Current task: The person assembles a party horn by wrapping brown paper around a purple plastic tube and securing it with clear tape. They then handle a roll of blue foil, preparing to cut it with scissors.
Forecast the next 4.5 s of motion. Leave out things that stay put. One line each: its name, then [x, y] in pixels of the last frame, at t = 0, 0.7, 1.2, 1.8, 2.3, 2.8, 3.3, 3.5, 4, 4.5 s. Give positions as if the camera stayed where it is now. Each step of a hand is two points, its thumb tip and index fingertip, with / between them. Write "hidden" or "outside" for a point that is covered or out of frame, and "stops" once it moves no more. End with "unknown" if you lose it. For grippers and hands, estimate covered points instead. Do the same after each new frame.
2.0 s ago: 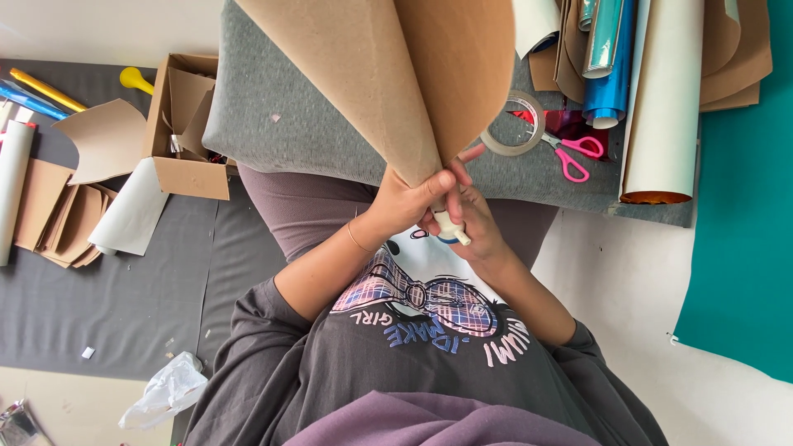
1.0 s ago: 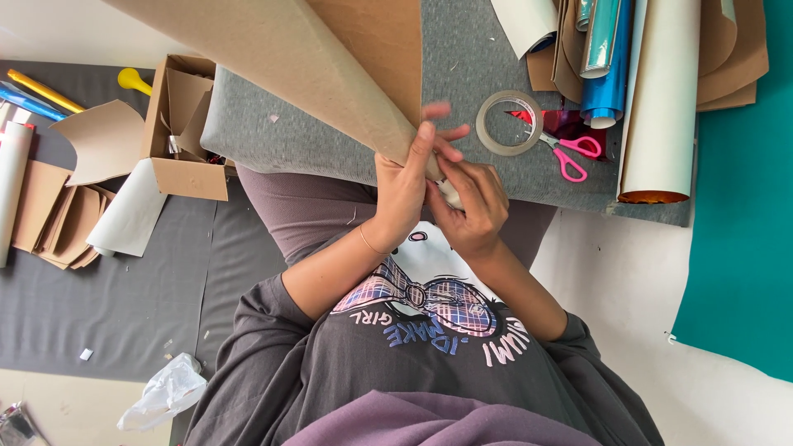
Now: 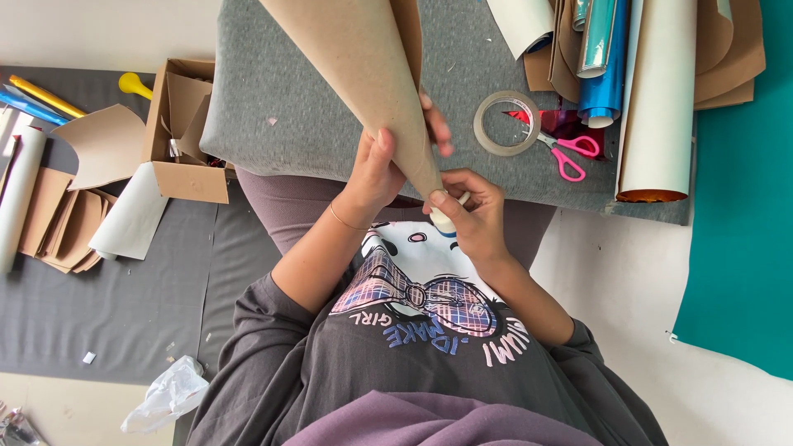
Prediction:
brown paper cone horn with white and blue mouthpiece: [378, 87] [359, 70] [362, 77] [418, 85] [384, 91] [372, 92] [342, 83] [307, 82] [314, 69] [319, 73]
roll of clear tape: [507, 123] [507, 123] [507, 123] [507, 123] [509, 124] [477, 131] [477, 116] stops
left hand: [379, 136]/[428, 107] [373, 78]/[400, 74] [389, 104]/[411, 90] [444, 140]/[445, 154] [391, 105]/[423, 104] [371, 102]/[415, 106] [334, 93]/[383, 85] [331, 104]/[364, 87] [340, 111]/[339, 71] [323, 113]/[376, 76]
right hand: [432, 193]/[432, 182] [419, 183]/[444, 156] [436, 186]/[443, 156] [415, 111]/[459, 50] [481, 151]/[497, 141] [529, 137]/[506, 136] [458, 143]/[464, 137] [425, 180]/[432, 147] [414, 182]/[424, 155] [409, 190]/[418, 164]

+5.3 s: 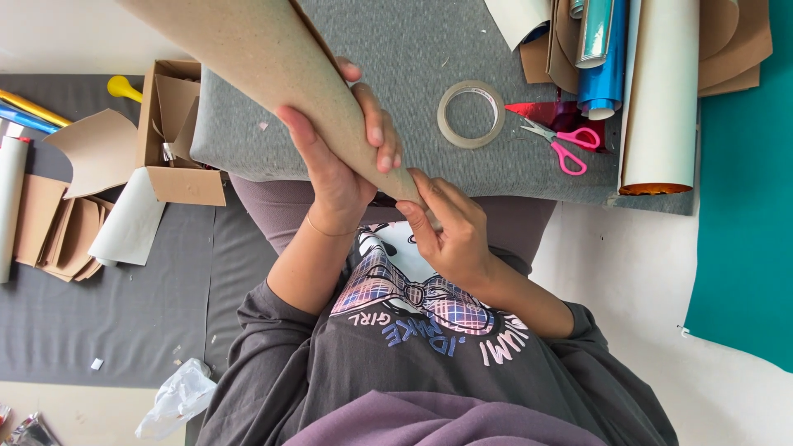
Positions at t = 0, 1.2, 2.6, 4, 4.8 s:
brown paper cone horn with white and blue mouthpiece: [297, 81] [302, 86] [302, 71] [372, 81] [398, 82]
roll of clear tape: [471, 114] [471, 114] [459, 107] [441, 75] [441, 155]
left hand: [280, 119]/[359, 77] [284, 93]/[342, 62] [308, 82]/[359, 74] [385, 111]/[424, 104] [407, 156]/[442, 137]
right hand: [405, 203]/[410, 174] [412, 201]/[402, 163] [523, 104]/[493, 102] [456, 38]/[445, 60] [436, 175]/[437, 110]

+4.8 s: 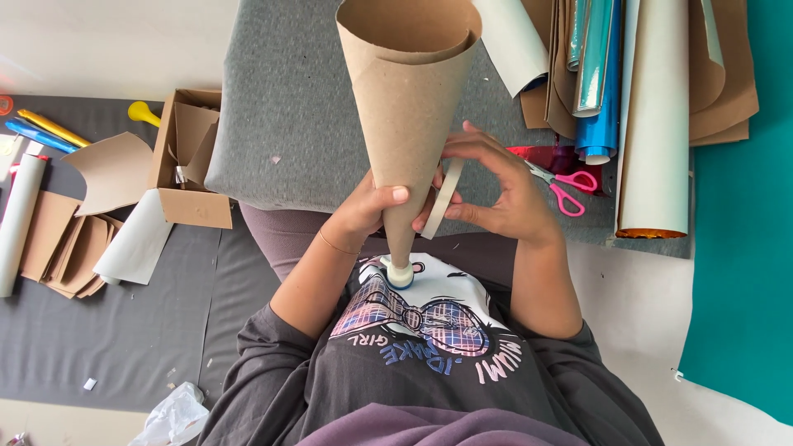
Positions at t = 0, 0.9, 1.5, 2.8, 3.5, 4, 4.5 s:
brown paper cone horn with white and blue mouthpiece: [404, 130] [373, 106] [383, 119] outside outside outside outside
roll of clear tape: [442, 198] [444, 128] [432, 169] outside [453, 5] [449, 4] [444, 3]
left hand: [411, 198]/[444, 180] [380, 149]/[419, 147] [410, 188]/[429, 164] outside outside outside outside
right hand: [437, 215]/[440, 155] [453, 149]/[463, 136] [437, 182]/[445, 170] outside/[460, 2] [461, 1]/outside [467, 11]/[462, 11] [494, 9]/[486, 20]

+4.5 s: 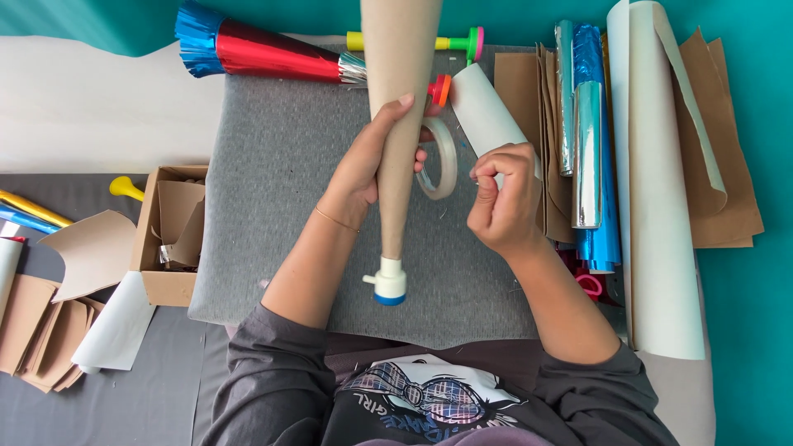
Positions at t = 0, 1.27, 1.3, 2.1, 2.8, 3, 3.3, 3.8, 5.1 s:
brown paper cone horn with white and blue mouthpiece: [398, 118] [439, 121] [437, 119] [406, 136] [422, 127] [419, 129] [422, 136] [424, 140] [367, 105]
roll of clear tape: [436, 157] [472, 180] [469, 178] [454, 181] [454, 193] [446, 207] [449, 211] [442, 219] [437, 209]
pink-handled scissors: [586, 285] [586, 285] [586, 285] [560, 288] [520, 239] [503, 216] [488, 212] [489, 212] [487, 181]
red foil scrap: [538, 262] [538, 262] [538, 262] [538, 262] [548, 313] stops
left hand: [417, 97]/[434, 118] [437, 185]/[472, 153] [435, 183]/[471, 149] [412, 153]/[443, 146] [421, 166]/[453, 151] [419, 169]/[452, 158] [427, 171]/[454, 164] [423, 181]/[457, 166] [358, 102]/[413, 105]
right hand: [489, 172]/[481, 175] [502, 151]/[513, 136] [507, 150]/[515, 134] [586, 313]/[573, 290] [529, 258]/[522, 232] [503, 244]/[510, 204] [500, 237]/[494, 195] [502, 226]/[490, 202] [491, 198]/[497, 194]

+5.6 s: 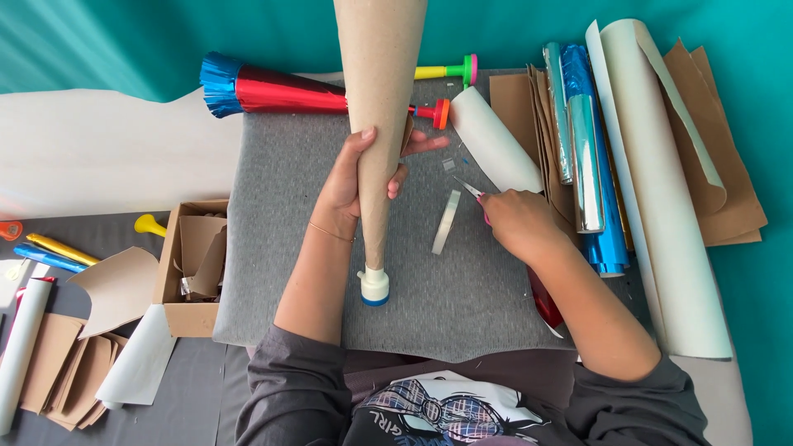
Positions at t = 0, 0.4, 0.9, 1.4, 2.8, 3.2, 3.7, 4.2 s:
brown paper cone horn with white and blue mouthpiece: [378, 130] [378, 125] [378, 128] [372, 132] [392, 147] [397, 146] [403, 151] [409, 151]
left hand: [372, 124]/[418, 123] [374, 129]/[419, 131] [385, 117]/[415, 127] [363, 108]/[416, 107] [374, 118]/[425, 144] [378, 121]/[427, 147] [389, 131]/[434, 159] [394, 133]/[439, 156]
right hand: [497, 211]/[496, 219] [497, 135]/[488, 132] [445, 142]/[440, 133] [453, 121]/[454, 120] [428, 140]/[428, 129] [428, 139]/[425, 136] [436, 140]/[429, 127] [433, 138]/[444, 98]

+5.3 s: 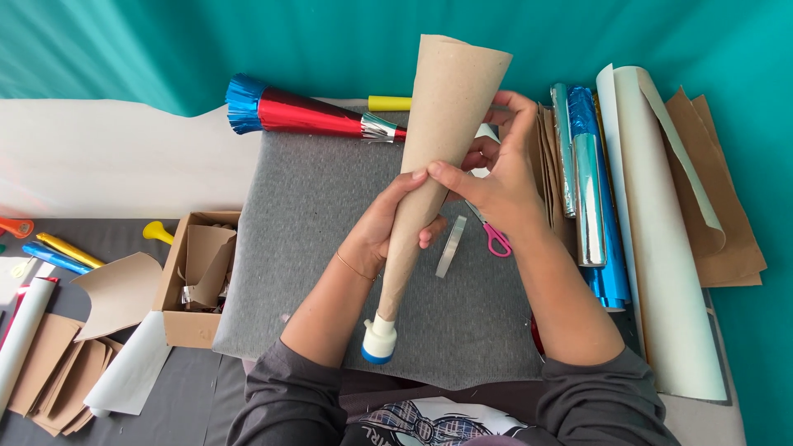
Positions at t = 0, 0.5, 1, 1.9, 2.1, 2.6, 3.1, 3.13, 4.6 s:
brown paper cone horn with white and blue mouthpiece: [428, 180] [385, 159] [384, 158] [289, 145] [308, 147] [367, 205] [387, 209] [386, 208] [383, 229]
roll of clear tape: [451, 247] [451, 247] [451, 247] [451, 247] [451, 247] [451, 247] [444, 251] [444, 250] [448, 277]
left hand: [425, 171]/[460, 175] [364, 141]/[430, 130] [363, 143]/[427, 135] [245, 129]/[304, 110] [295, 156]/[305, 132] [397, 249]/[372, 219] [409, 251]/[367, 218] [409, 251]/[366, 218] [432, 277]/[431, 275]

